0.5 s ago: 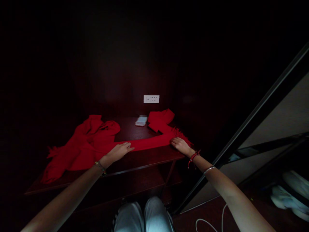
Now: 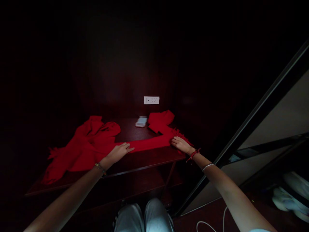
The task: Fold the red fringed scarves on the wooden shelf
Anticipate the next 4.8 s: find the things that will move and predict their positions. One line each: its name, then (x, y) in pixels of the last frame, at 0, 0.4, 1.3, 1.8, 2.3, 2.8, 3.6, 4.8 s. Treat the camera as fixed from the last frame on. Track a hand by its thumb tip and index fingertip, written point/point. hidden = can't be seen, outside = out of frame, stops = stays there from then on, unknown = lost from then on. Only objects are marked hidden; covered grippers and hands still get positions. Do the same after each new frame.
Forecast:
red fringed scarf: (139, 146) (140, 146) (140, 146) (134, 147) (131, 147) stops
left hand: (124, 149)/(133, 148) (125, 152)/(135, 149) (139, 150)/(135, 142) (122, 156)/(126, 147) (117, 148)/(118, 146) (116, 160)/(116, 156) (86, 160)/(97, 155) (124, 157)/(126, 154)
right hand: (173, 144)/(171, 144) (173, 143)/(170, 144) (169, 140)/(169, 133) (148, 149)/(147, 142) (134, 151)/(130, 147) (137, 152)/(135, 152) (138, 151)/(137, 152) (139, 153)/(135, 153)

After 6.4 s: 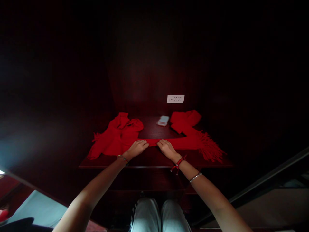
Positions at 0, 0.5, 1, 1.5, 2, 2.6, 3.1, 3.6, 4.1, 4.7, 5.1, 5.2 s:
left hand: (146, 147)/(148, 146) (146, 147)/(148, 146) (144, 145)/(146, 144) (147, 150)/(147, 148) (154, 145)/(158, 141) (153, 147)/(155, 141) (152, 146)/(152, 140) (151, 146)/(153, 140) (154, 147)/(153, 140) (124, 145)/(127, 143) (112, 140)/(119, 140) (111, 140)/(115, 139)
right hand: (159, 146)/(158, 146) (160, 146)/(158, 145) (162, 145)/(159, 144) (164, 148)/(159, 147) (165, 148)/(159, 146) (160, 150)/(160, 143) (161, 145)/(159, 139) (191, 140)/(189, 134) (162, 147)/(160, 141) (154, 147)/(151, 140) (147, 149)/(142, 147) (148, 149)/(143, 147)

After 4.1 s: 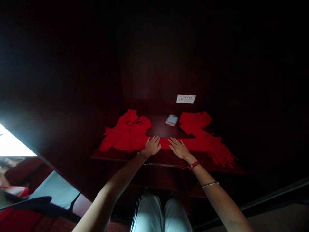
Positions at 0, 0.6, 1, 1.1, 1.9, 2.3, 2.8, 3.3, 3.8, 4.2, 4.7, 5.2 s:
left hand: (161, 145)/(161, 139) (132, 141)/(136, 138) (121, 135)/(127, 135) (120, 134)/(124, 134) (112, 129)/(115, 127) (113, 138)/(114, 134) (116, 140)/(123, 136) (111, 133)/(115, 131) (115, 142)/(121, 140) (133, 147)/(139, 144) (136, 149)/(139, 147) (128, 144)/(131, 143)
right hand: (169, 146)/(168, 140) (162, 145)/(159, 138) (154, 147)/(150, 144) (155, 147)/(151, 144) (160, 145)/(156, 143) (160, 147)/(155, 145) (158, 150)/(154, 148) (160, 147)/(155, 144) (161, 149)/(156, 147) stops

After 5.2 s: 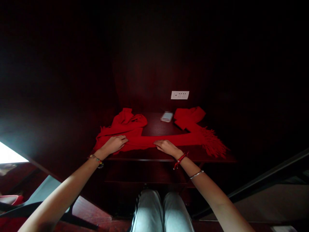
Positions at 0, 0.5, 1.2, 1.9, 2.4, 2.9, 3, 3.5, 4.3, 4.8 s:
left hand: (124, 143)/(127, 141) (123, 144)/(126, 143) (122, 149)/(130, 147) (148, 143)/(150, 137) (150, 145)/(151, 139) (150, 145)/(150, 139) (149, 145)/(149, 139) (129, 139)/(128, 132) (147, 141)/(148, 136) (148, 140)/(144, 139)
right hand: (157, 147)/(153, 145) (161, 144)/(154, 141) (165, 147)/(155, 143) (160, 143)/(159, 136) (187, 141)/(186, 135) (158, 144)/(157, 137) (159, 144)/(158, 138) (158, 143)/(156, 137) (179, 137)/(176, 133) (191, 136)/(189, 136)

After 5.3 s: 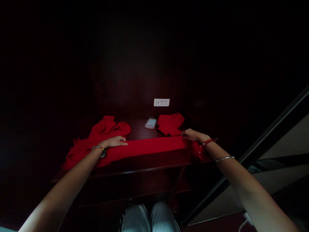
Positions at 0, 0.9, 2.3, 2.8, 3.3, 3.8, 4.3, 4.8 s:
red fringed scarf: (142, 146) (142, 146) (142, 146) (146, 142) (136, 150) (140, 149) (136, 150) (138, 148)
left hand: (128, 144)/(124, 146) (139, 144)/(139, 138) (153, 136)/(153, 135) (169, 120)/(170, 117) (179, 133)/(180, 128) (133, 149)/(136, 143) (109, 147)/(113, 139) (110, 141)/(107, 142)
right hand: (184, 138)/(181, 139) (165, 142)/(162, 137) (161, 145)/(159, 140) (181, 129)/(178, 124) (190, 140)/(187, 136) (163, 151)/(156, 144) (159, 151)/(153, 148) (160, 150)/(155, 147)

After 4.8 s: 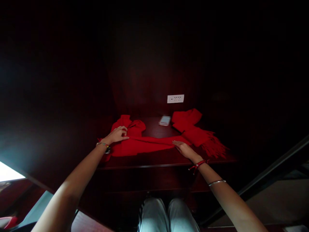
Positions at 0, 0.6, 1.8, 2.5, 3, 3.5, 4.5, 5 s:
red fringed scarf: (153, 144) (152, 145) (153, 141) (161, 142) (161, 142) (156, 142) stops
left hand: (128, 137)/(125, 138) (125, 136)/(130, 136) (109, 135)/(111, 132) (154, 146)/(160, 143) (153, 144)/(158, 141) (150, 145)/(154, 139) (147, 142)/(146, 136) (145, 141)/(143, 135)
right hand: (176, 147)/(171, 144) (176, 147)/(172, 143) (179, 145)/(175, 142) (177, 147)/(172, 145) (176, 148)/(172, 144) (158, 146)/(159, 140) (166, 141)/(167, 135) (164, 142)/(163, 137)

